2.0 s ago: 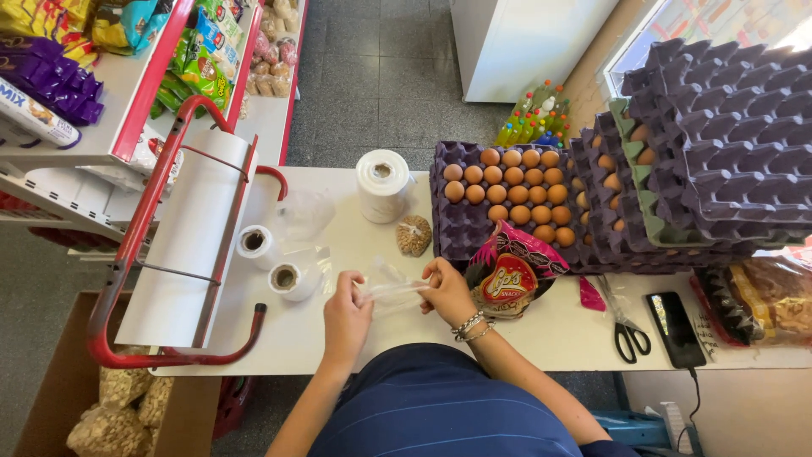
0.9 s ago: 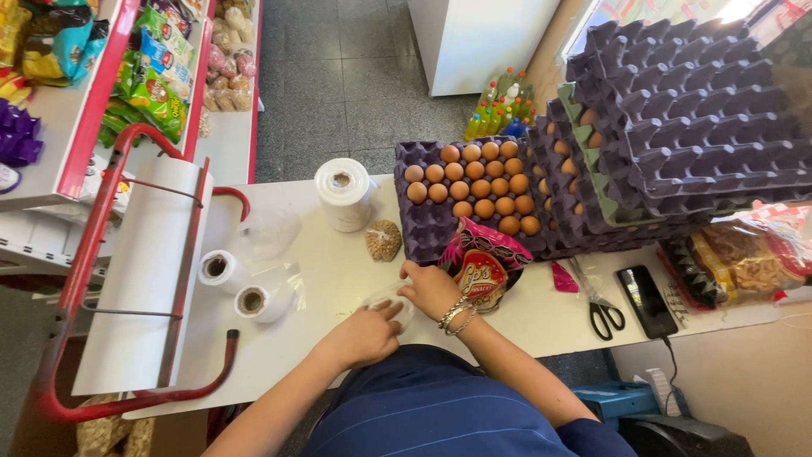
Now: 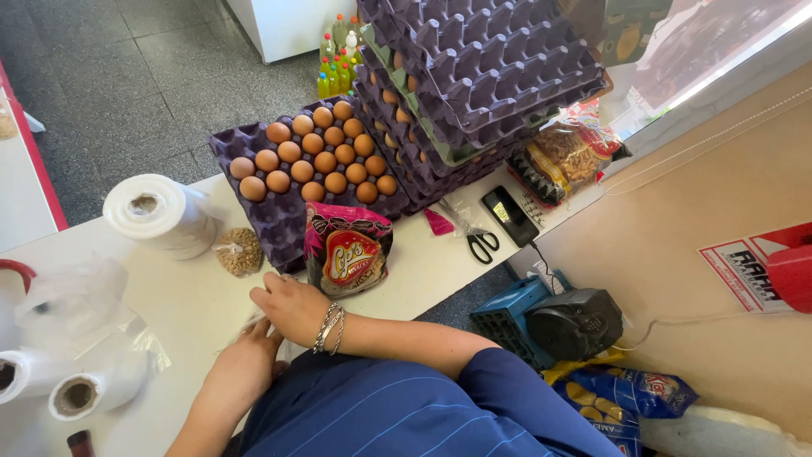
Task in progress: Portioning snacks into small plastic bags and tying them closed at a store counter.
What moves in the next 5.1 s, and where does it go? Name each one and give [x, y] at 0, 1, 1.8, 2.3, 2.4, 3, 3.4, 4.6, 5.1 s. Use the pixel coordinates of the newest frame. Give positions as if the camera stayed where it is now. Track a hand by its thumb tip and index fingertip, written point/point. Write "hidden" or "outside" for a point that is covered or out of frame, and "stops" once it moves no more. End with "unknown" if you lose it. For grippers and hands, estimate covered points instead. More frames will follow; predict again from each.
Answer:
small clear plastic snack portion bag: [260, 330] [253, 316] [260, 306] [257, 312] [254, 312] [231, 328] [235, 324] stops
pink and black Cops snack bag: [349, 250] [349, 250] [350, 247] [362, 278] [359, 282] [312, 289] [307, 290] [297, 289] [295, 286]
left hand: [281, 370]/[286, 327] [263, 350]/[251, 349] [231, 335]/[241, 328] [244, 321]/[238, 305] [246, 322]/[241, 304] [239, 335]/[230, 309] [237, 333]/[229, 307] [229, 335]/[221, 310] [223, 337]/[217, 313]
right hand: [277, 309]/[268, 303] [289, 303]/[258, 304] [355, 270]/[368, 237] [399, 258]/[405, 269] [395, 258]/[400, 268] [324, 265]/[341, 254] [319, 264]/[338, 255] [311, 265]/[332, 252] [310, 263]/[332, 250]

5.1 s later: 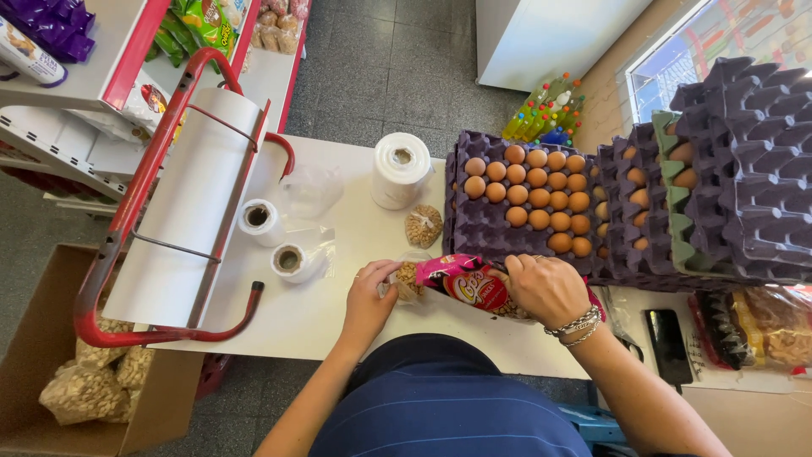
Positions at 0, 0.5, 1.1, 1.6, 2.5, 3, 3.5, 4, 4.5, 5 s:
small clear plastic snack portion bag: [407, 281] [406, 281] [409, 283] [411, 284] [406, 283] [396, 306] [404, 303] [412, 278] [419, 339] [421, 334]
pink and black Cops snack bag: [472, 284] [466, 287] [470, 298] [503, 298] [522, 279] stops
left hand: [394, 287]/[401, 266] [395, 289]/[402, 268] [394, 286]/[403, 264] [387, 285]/[398, 264] [387, 288]/[380, 287] [372, 312]/[368, 309] [392, 290]/[407, 294] [389, 285]/[404, 292] [430, 311]/[426, 336] [431, 327]/[426, 328]
right hand: [499, 274]/[521, 276] [492, 279]/[515, 279] [518, 300]/[515, 297] [546, 303]/[523, 301] [442, 278]/[437, 279] [420, 316]/[419, 302] [417, 326]/[414, 314] [402, 306]/[395, 302] [422, 318]/[415, 301] [431, 306]/[433, 306]

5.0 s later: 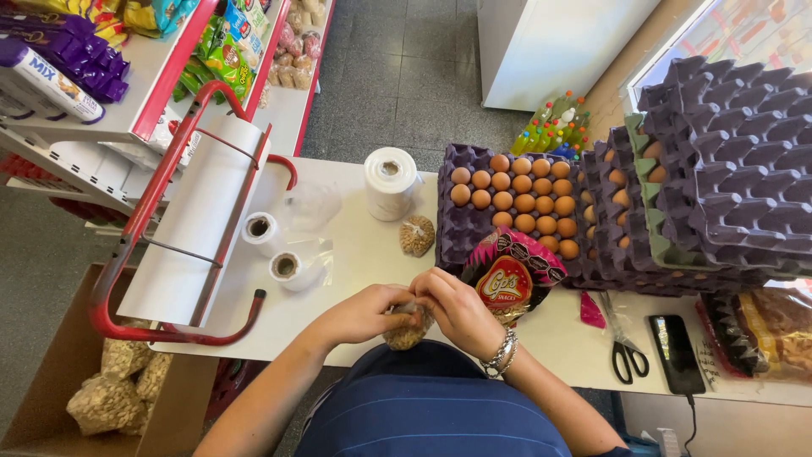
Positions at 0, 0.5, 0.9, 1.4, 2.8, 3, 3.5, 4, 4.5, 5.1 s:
small clear plastic snack portion bag: [406, 326] [416, 323] [399, 311] [402, 301] [409, 297] [404, 296] [392, 295] [408, 276] stops
small roll of clear plastic bags: [293, 269] [293, 269] [293, 269] [293, 269] [293, 269] [293, 269] [293, 269] [293, 269] [290, 277] [331, 298]
left hand: [417, 320]/[413, 323] [414, 301]/[416, 294] [404, 304]/[396, 309] [395, 296]/[403, 290] [414, 282]/[416, 280] [406, 274]/[407, 273] [400, 278]/[403, 279] [384, 263]/[370, 238] [287, 282]/[276, 241] [340, 294]/[330, 270]
right hand: [413, 298]/[416, 298] [420, 285]/[418, 289] [405, 302]/[397, 282] [414, 291]/[410, 287] [418, 278]/[414, 279] [416, 273]/[413, 266] [399, 286]/[409, 289] [418, 271]/[428, 261] [375, 318]/[379, 306] [371, 329]/[371, 284]

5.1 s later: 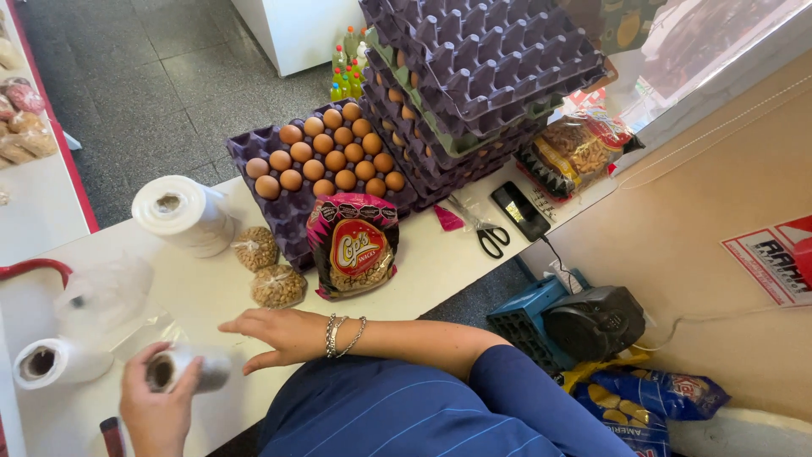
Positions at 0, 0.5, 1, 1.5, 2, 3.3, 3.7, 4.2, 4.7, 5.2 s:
small roll of clear plastic bags: [187, 371] [258, 393] [258, 378] [262, 355] [243, 336] [142, 419] [130, 385] [121, 391] stops
empty clear plastic bag: hidden hidden [279, 334] [280, 320] [288, 302] [301, 296] [247, 327] [245, 353] [225, 330] [224, 308]
left hand: [195, 360]/[166, 345] [215, 390]/[233, 345] [239, 385]/[237, 337] [252, 362]/[240, 315] [222, 331]/[246, 316] [151, 397]/[96, 391] [162, 372]/[99, 379] [192, 381]/[182, 368] [229, 327]/[219, 309] [223, 345]/[196, 324]
right hand: [246, 372]/[221, 329] [259, 370]/[266, 363] [277, 337]/[280, 333] [279, 319]/[285, 312] [302, 279]/[305, 278] [345, 223]/[339, 246] [289, 298]/[296, 298] [288, 360]/[303, 337] [258, 381]/[241, 366] [258, 376]/[234, 357]

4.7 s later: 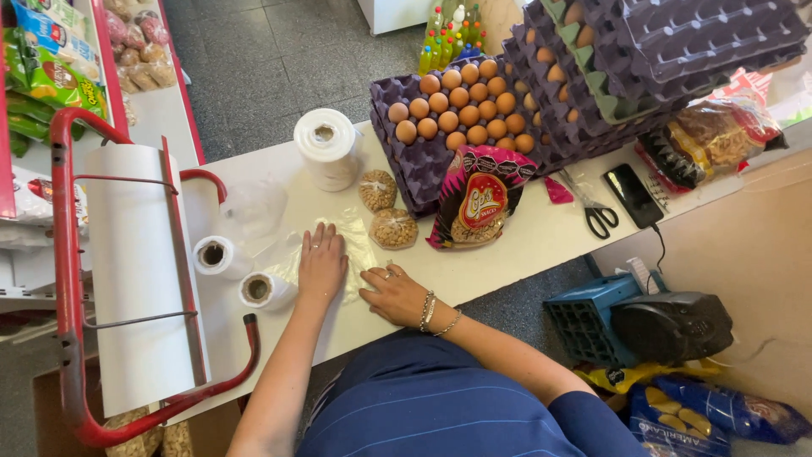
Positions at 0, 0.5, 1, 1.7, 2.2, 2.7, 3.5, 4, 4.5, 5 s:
small clear plastic snack portion bag: [393, 228] [393, 228] [393, 228] [393, 228] [393, 228] [393, 228] [393, 228] [403, 225] [423, 246] [409, 249]
empty clear plastic bag: [345, 258] [351, 235] [363, 228] [400, 249] [404, 246] [341, 230] [342, 241] [350, 241] stops
left hand: [348, 257]/[340, 238] [343, 271]/[322, 248] [386, 292]/[373, 274] [400, 252]/[380, 250] [371, 251]/[367, 248] [373, 253]/[378, 252] [372, 271]/[361, 251] [410, 241]/[393, 209] [412, 264]/[434, 212] [430, 259]/[409, 225]
right hand: [372, 308]/[361, 292] [372, 303]/[354, 283] [398, 281]/[383, 279] [398, 258]/[396, 247] [406, 234]/[406, 231] [397, 272]/[400, 265] [388, 282]/[387, 272] [424, 251]/[423, 249] [448, 234]/[425, 235] [445, 254]/[441, 225]

